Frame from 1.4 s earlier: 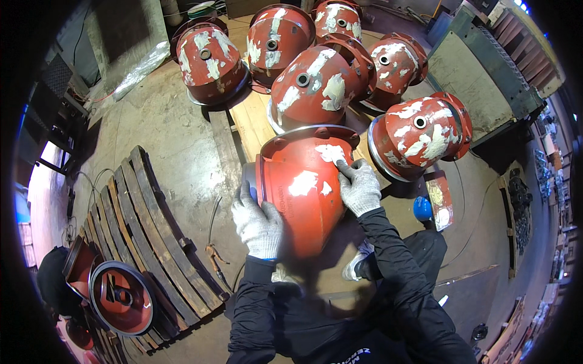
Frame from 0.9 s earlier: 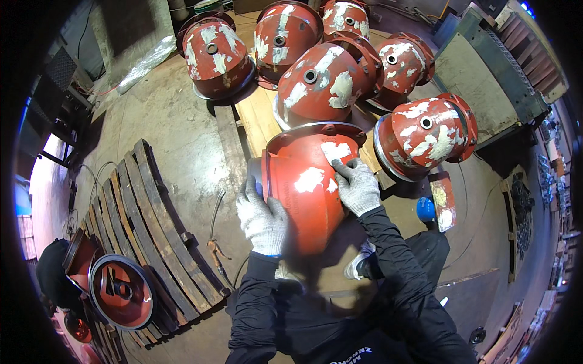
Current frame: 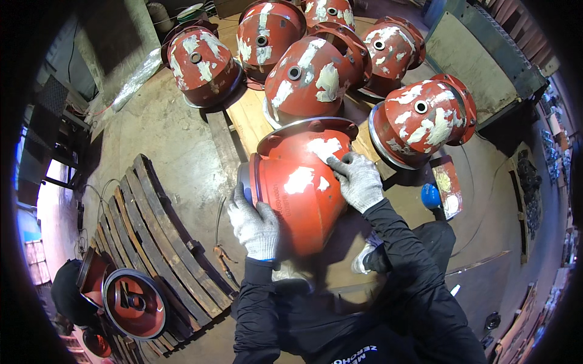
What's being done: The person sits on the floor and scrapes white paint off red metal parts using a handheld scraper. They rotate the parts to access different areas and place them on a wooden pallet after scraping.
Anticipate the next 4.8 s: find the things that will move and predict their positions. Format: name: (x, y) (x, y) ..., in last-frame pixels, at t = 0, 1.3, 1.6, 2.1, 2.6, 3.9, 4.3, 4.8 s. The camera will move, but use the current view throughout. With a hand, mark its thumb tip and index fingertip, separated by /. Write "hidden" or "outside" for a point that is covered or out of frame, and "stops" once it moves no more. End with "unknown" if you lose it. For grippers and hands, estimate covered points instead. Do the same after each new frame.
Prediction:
metal hand scraper: (328, 159) (336, 156) (337, 151) (335, 155) (324, 163) (345, 160) (332, 177) (341, 157)
left hand: (258, 205)/(238, 185) (247, 207)/(233, 187) (246, 207)/(233, 187) (249, 206)/(233, 187) (251, 205)/(234, 187) (244, 207)/(229, 187) stops
right hand: (340, 175)/(328, 161) (339, 172)/(335, 156) (339, 170)/(336, 154) (341, 169)/(334, 155) (341, 174)/(327, 162) (355, 172)/(353, 162) (342, 180)/(344, 181) (347, 177)/(346, 160)

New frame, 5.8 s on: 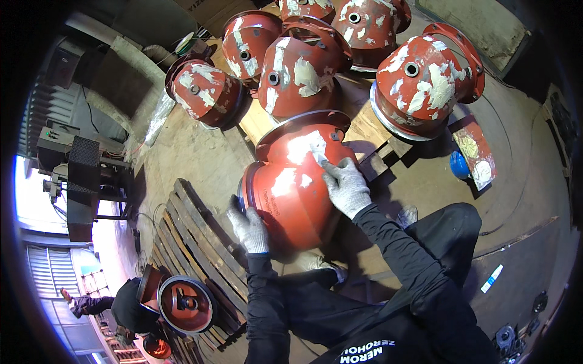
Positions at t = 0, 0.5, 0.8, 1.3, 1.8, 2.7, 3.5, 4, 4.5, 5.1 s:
metal hand scraper: (320, 158) (325, 159) (332, 159) (319, 162) (460, 135) (482, 190) (471, 190) (493, 166) (354, 171) (333, 166)
left hand: (247, 210)/(233, 197) (248, 208)/(233, 196) (248, 206)/(234, 196) (248, 205)/(234, 196) (243, 203)/(232, 196) (223, 202)/(213, 197) (227, 201)/(216, 198) (240, 201)/(228, 198) (246, 202)/(234, 197) (250, 200)/(238, 196)
right hand: (328, 176)/(321, 159) (331, 175)/(324, 156) (341, 175)/(328, 154) (328, 175)/(319, 163) (467, 159)/(472, 153) (483, 198)/(482, 189) (471, 195)/(470, 191) (497, 171)/(490, 164) (361, 184)/(357, 174) (338, 188)/(338, 172)

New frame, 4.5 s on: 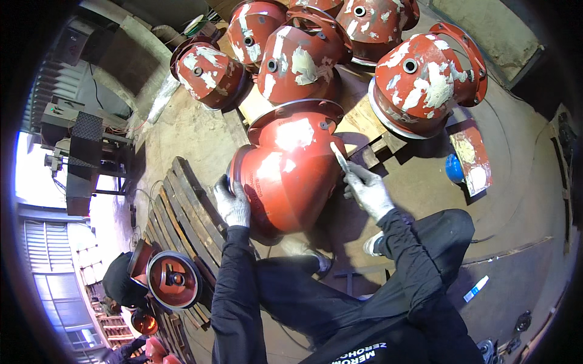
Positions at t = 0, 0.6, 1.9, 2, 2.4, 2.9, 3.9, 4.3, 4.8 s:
metal hand scraper: (341, 161) (320, 154) (325, 151) (320, 151) (303, 161) (294, 179) (287, 174) (296, 188) (297, 183)
right hand: (346, 174)/(345, 164) (323, 176)/(325, 160) (328, 167)/(328, 150) (322, 170)/(324, 156) (306, 176)/(304, 161) (309, 196)/(300, 181) (320, 172)/(294, 172) (330, 187)/(305, 184) (335, 189)/(306, 182)

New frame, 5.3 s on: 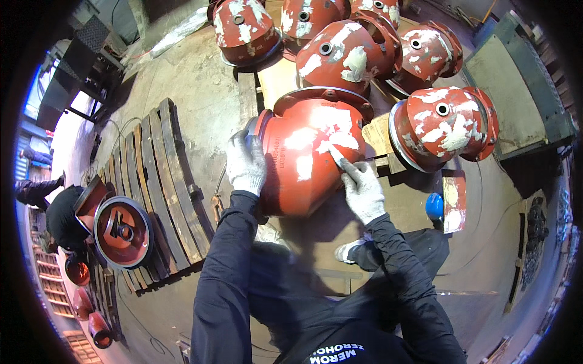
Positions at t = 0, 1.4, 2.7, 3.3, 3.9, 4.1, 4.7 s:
metal hand scraper: (338, 157) (314, 161) (319, 168) (343, 154) (328, 155) (331, 143) (339, 139)
right hand: (346, 177)/(342, 159) (323, 180)/(321, 163) (326, 187)/(320, 167) (341, 179)/(338, 160) (336, 176)/(332, 157) (339, 162)/(335, 146) (349, 155)/(346, 141)

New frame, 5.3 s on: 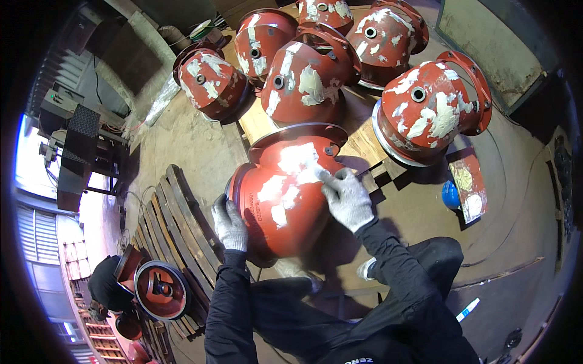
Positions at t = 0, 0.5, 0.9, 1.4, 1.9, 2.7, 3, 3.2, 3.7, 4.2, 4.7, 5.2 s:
red flanged metal housing: (286, 190) (285, 190) (285, 191) (284, 192) (285, 194) (271, 187) (265, 188) (265, 188) (266, 188) (279, 190) (286, 194) (281, 196)
metal hand scraper: (321, 174) (321, 191) (323, 193) (282, 205) (422, 156) (478, 228) (479, 219) (470, 230) (466, 228) (465, 209) (316, 190) (285, 200)
left hand: (229, 204)/(224, 197) (225, 204)/(221, 197) (226, 203)/(223, 197) (222, 203)/(223, 195) (245, 210)/(231, 198) (204, 227)/(199, 221) (197, 228)/(192, 223) (196, 229)/(192, 224) (197, 229)/(195, 223) (217, 229)/(218, 224) (233, 221)/(233, 215) (236, 221)/(235, 215)
right hand: (327, 189)/(317, 170) (329, 206)/(320, 190) (331, 214)/(324, 196) (307, 218)/(294, 208) (434, 178)/(430, 164) (473, 236)/(478, 231) (477, 226)/(479, 216) (470, 236)/(472, 226) (464, 237)/(467, 231) (472, 208)/(467, 209) (342, 200)/(336, 193) (308, 205)/(298, 196)

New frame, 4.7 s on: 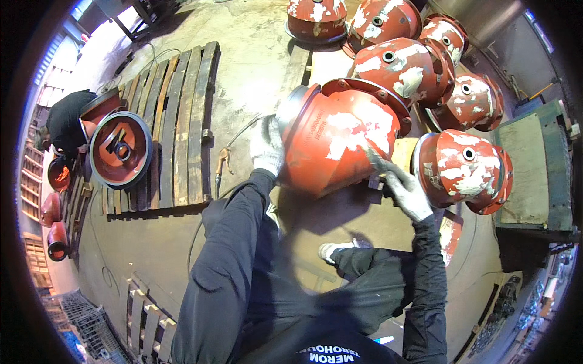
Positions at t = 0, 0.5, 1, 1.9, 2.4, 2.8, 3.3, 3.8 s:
metal hand scraper: (371, 153) (344, 140) (342, 140) (327, 171) (340, 153) (341, 150) (345, 138) (341, 145)
right hand: (388, 176)/(383, 167) (363, 159)/(358, 145) (360, 154)/(355, 140) (354, 187)/(340, 170) (361, 171)/(350, 153) (363, 169)/(352, 149) (361, 152)/(356, 139) (361, 157)/(351, 145)

